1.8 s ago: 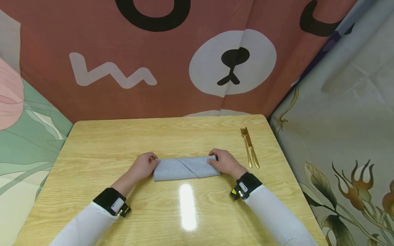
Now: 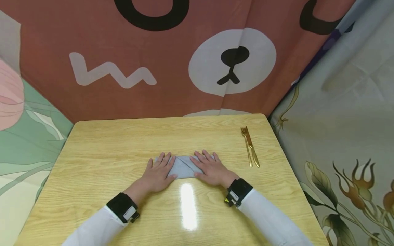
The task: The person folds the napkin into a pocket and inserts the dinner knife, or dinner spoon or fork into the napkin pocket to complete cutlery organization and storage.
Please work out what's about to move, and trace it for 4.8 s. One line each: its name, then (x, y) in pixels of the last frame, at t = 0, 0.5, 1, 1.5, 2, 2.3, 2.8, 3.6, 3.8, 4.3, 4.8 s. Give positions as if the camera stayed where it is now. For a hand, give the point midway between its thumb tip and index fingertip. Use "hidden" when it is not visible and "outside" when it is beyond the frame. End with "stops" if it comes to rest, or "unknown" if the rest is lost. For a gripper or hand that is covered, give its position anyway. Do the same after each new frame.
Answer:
right hand: (193, 165) (194, 169) (194, 170) (193, 178) (187, 191) (180, 196) (175, 199) (177, 201) (179, 200) (190, 169) (189, 170)

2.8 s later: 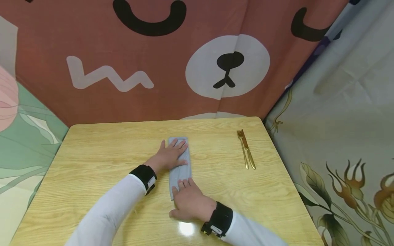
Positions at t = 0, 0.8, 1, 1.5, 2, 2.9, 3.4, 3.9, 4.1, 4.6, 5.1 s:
gold dinner fork: (243, 149) (243, 149) (243, 149) (243, 149) (243, 149) (242, 147) (239, 139) (216, 139) (200, 140) (185, 146) (178, 148)
left hand: (189, 153) (184, 149) (179, 156) (186, 186) (187, 189) (166, 177) (159, 175) (172, 156) (186, 149) (192, 156) (184, 156)
right hand: (172, 202) (174, 204) (176, 202) (187, 171) (186, 172) (242, 140) (241, 140) (217, 130) (202, 130) (186, 131) (179, 132)

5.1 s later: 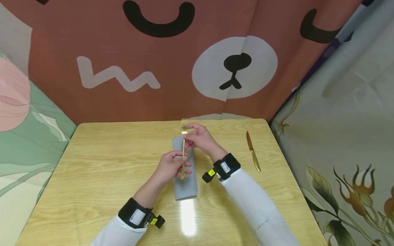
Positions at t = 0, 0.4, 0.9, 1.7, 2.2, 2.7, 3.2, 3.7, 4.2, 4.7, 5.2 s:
gold dinner fork: (183, 148) (181, 147) (180, 149) (180, 131) (179, 143) (178, 150) (179, 155) (179, 157) (181, 158) stops
left hand: (190, 157) (187, 157) (186, 159) (194, 193) (194, 190) (193, 189) unknown
right hand: (184, 133) (182, 139) (181, 140) (180, 124) (179, 136) (178, 142) (179, 151) (180, 156) (180, 145) (180, 149) (180, 148)

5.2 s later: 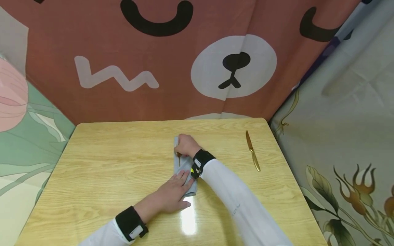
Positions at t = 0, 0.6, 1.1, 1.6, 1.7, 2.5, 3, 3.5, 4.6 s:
gold dinner knife: (252, 150) (252, 150) (253, 151) (254, 151) (254, 151) (249, 149) (228, 142) (200, 142) (193, 149)
left hand: (194, 192) (192, 187) (187, 190) (191, 193) (191, 193) (190, 188) (199, 169) (203, 155) (197, 165)
right hand: (179, 148) (212, 135) (255, 146) (253, 151) (253, 151) (249, 149) (229, 140) (201, 141) (193, 135)

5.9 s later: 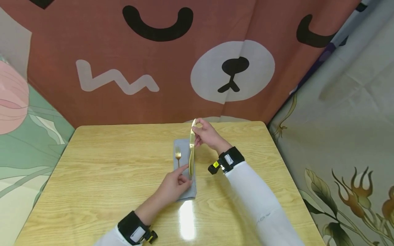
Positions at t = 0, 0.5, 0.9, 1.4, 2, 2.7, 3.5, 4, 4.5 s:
gold dinner knife: (192, 148) (195, 132) (191, 133) (189, 143) (186, 151) (186, 154) (186, 155) (188, 156) (189, 145)
left hand: (193, 175) (194, 192) (194, 192) (194, 191) (194, 190) (193, 189) (193, 189) (193, 189) (195, 192)
right hand: (193, 128) (198, 115) (195, 117) (190, 127) (189, 139) (188, 147) (190, 149) (192, 152) (187, 155)

